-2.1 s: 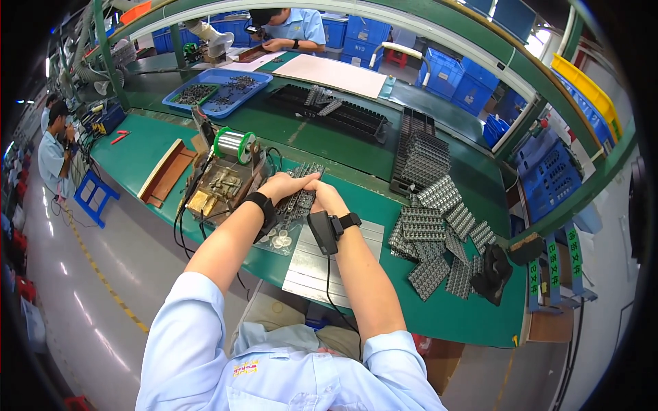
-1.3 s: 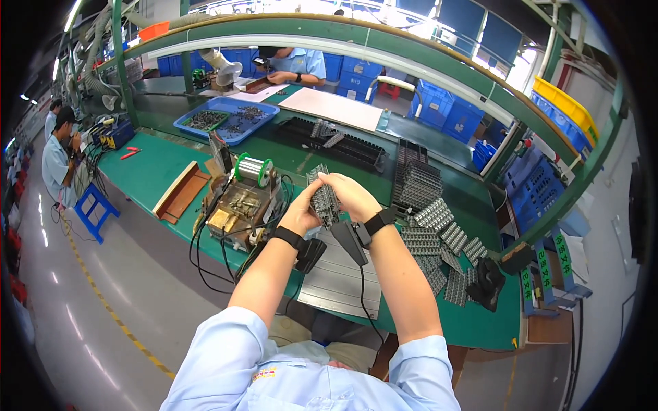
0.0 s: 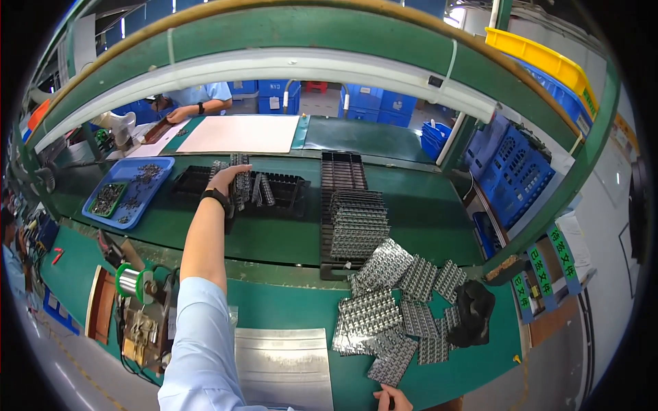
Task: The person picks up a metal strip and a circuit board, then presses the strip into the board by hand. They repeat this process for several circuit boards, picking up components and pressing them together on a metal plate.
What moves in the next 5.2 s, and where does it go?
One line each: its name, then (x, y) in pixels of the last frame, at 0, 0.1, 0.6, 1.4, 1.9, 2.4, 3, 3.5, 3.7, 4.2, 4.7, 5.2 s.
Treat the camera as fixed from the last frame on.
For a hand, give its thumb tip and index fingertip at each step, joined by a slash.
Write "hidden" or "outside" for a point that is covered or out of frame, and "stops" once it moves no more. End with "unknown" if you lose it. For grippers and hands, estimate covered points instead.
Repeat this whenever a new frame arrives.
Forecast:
circuit board panel with metal parts: (392, 360) (392, 360) (392, 360) (392, 360) (389, 358) (412, 374) (310, 399) outside outside (309, 409) (317, 407) (317, 409)
left hand: (248, 165)/(248, 168) (253, 169)/(249, 171) (257, 167)/(236, 169) (309, 263)/(314, 279) outside outside/(239, 410) (288, 395)/(288, 386) outside/(294, 405) outside/(293, 408) outside/(273, 397) (297, 406)/(297, 398) (295, 407)/(295, 400)
right hand: (385, 394)/(383, 389) (384, 391)/(382, 386) (382, 391)/(381, 386) outside/(362, 398) (360, 380)/(388, 354) (427, 395)/(434, 381) (343, 397)/(341, 383) outside/(330, 404) outside/(328, 409) (329, 409)/(326, 399) (338, 403)/(343, 384) (339, 406)/(344, 395)

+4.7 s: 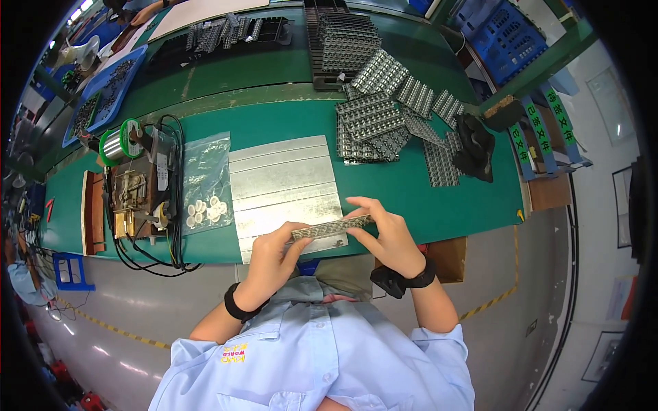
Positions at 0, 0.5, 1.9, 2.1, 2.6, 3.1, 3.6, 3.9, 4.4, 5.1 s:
circuit board panel with metal parts: (330, 228) (330, 233) (334, 210) (337, 206) (396, 204) (408, 216) (416, 205) (412, 207) (405, 205) (405, 205)
thin metallic strip: hidden hidden hidden (305, 233) (332, 217) (346, 220) (277, 218) hidden hidden hidden
left hand: (307, 239)/(305, 229) (305, 243)/(304, 233) (313, 249)/(309, 229) (307, 230)/(310, 229) (312, 226)/(310, 222) (346, 224)/(346, 217) (327, 227)/(337, 221) (247, 205)/(248, 199) (359, 272)/(372, 268) (274, 253)/(288, 255)
right hand: (352, 229)/(355, 200) (352, 235)/(357, 217) (349, 227)/(356, 193) (353, 226)/(368, 192) (398, 229)/(421, 205) (420, 232)/(428, 199) (425, 220)/(438, 192) (421, 220)/(431, 194) (365, 268)/(365, 255) (430, 153)/(433, 137)

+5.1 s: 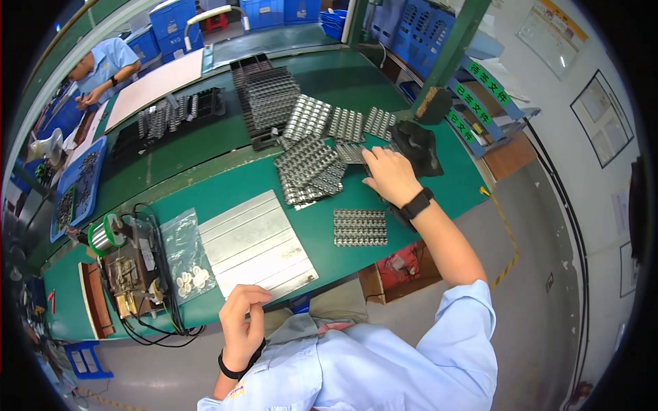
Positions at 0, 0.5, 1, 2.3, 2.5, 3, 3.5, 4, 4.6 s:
circuit board panel with metal parts: (354, 153) (386, 154) (285, 262) (295, 277) (296, 282) (300, 288) (281, 277) (296, 269) (288, 261)
left hand: (254, 301)/(265, 300) (234, 292)/(241, 288) (278, 278)/(272, 269) (276, 297)/(285, 278) (283, 294)/(285, 278) (280, 308)/(292, 285) (275, 284)/(270, 268) (278, 282)/(275, 282) (269, 271)/(257, 251)
right hand: (370, 172)/(367, 156) (414, 160)/(414, 158) (313, 256)/(305, 237) (327, 268)/(304, 260) (321, 276)/(307, 266) (325, 286)/(309, 272) (309, 277)/(290, 255) (317, 271)/(315, 247) (306, 259)/(299, 225)

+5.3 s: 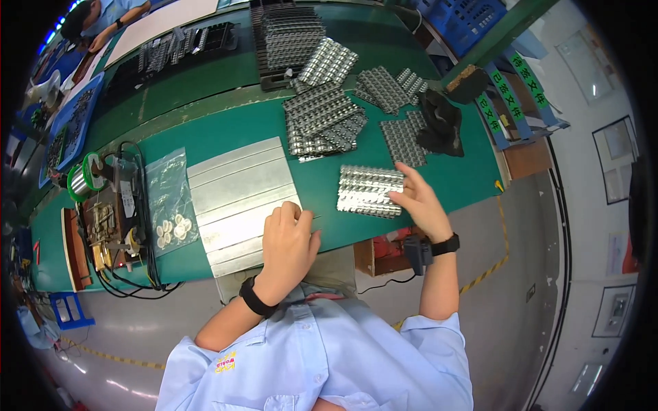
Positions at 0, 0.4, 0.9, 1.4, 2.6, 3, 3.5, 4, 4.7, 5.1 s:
circuit board panel with metal parts: (370, 191) (369, 194) (377, 194) (371, 193) (241, 173) stops
circuit board panel with metal parts: (320, 108) (320, 108) (320, 108) (320, 108) (323, 107) (325, 100) (301, 222) (296, 223) (291, 219) (288, 223)
left hand: (314, 235)/(311, 217) (311, 231)/(311, 224) (340, 250)/(344, 223) (329, 199)/(330, 186) (219, 228)/(210, 201) (237, 244)/(232, 221) (278, 246)/(272, 238) (270, 241)/(256, 241) (271, 229)/(255, 222) (269, 231)/(249, 200)
right hand: (392, 193)/(397, 165) (379, 218)/(384, 193) (409, 251)/(418, 237) (395, 214)/(397, 196) (324, 116)/(347, 82) (326, 104)/(346, 65) (316, 227)/(319, 199) (316, 231)/(320, 207) (312, 222)/(309, 197) (310, 217)/(304, 184)

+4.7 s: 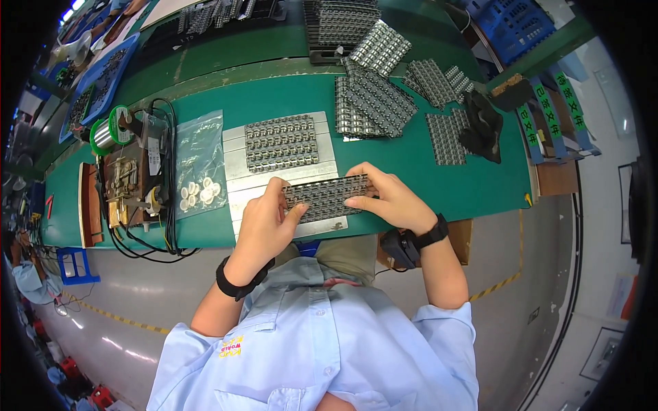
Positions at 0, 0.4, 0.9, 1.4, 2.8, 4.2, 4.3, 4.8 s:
circuit board panel with metal parts: (327, 197) (323, 200) (329, 202) (319, 193) (323, 221) (287, 141) (281, 143) (281, 143)
left hand: (304, 204)/(288, 195) (301, 206)/(285, 172) (297, 214)/(300, 185) (304, 202)/(300, 195) (279, 240)/(292, 211) (302, 230)/(302, 224) (286, 221)/(284, 213) (341, 238)/(350, 221)
right hand: (348, 204)/(347, 177) (345, 198)/(342, 164) (353, 192)/(344, 163) (350, 199)/(345, 168) (333, 229)/(324, 205) (293, 153)/(275, 127) (298, 172)/(278, 141) (454, 248)/(460, 235)

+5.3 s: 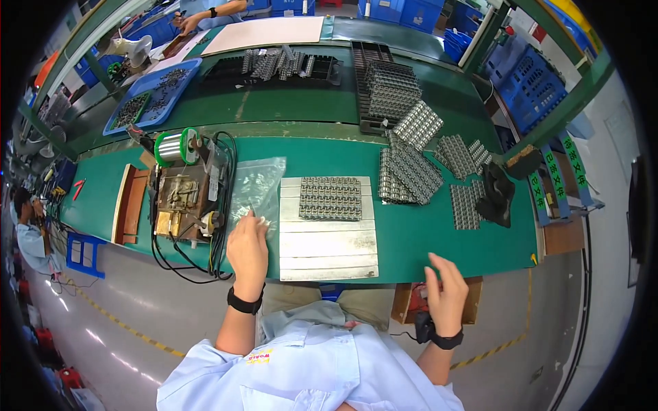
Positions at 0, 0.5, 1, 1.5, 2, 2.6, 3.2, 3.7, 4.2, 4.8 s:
circuit board panel with metal parts: (414, 176) (414, 176) (414, 176) (414, 175) (418, 180) (416, 179) (360, 243) (359, 258) (350, 272) (357, 272)
clear zip bag of small white rings: (256, 193) (422, 232) (540, 215) (532, 212) stops
left hand: (262, 228)/(254, 215) (351, 284)/(359, 271) (300, 255)/(306, 250) (296, 267)/(301, 263) (303, 266)/(308, 262) (307, 265)/(309, 252) (336, 249)/(334, 238) (338, 262)/(343, 249) (335, 279)/(353, 259) (339, 296)/(341, 265)
right hand: (432, 271)/(434, 257) (375, 278)/(383, 252) (519, 228)/(531, 216) (413, 201)/(433, 166) (421, 202)/(441, 164) (414, 211)/(437, 172) (384, 250)/(388, 228) (383, 254)/(384, 250) (368, 274)/(364, 261) (365, 284)/(360, 264)

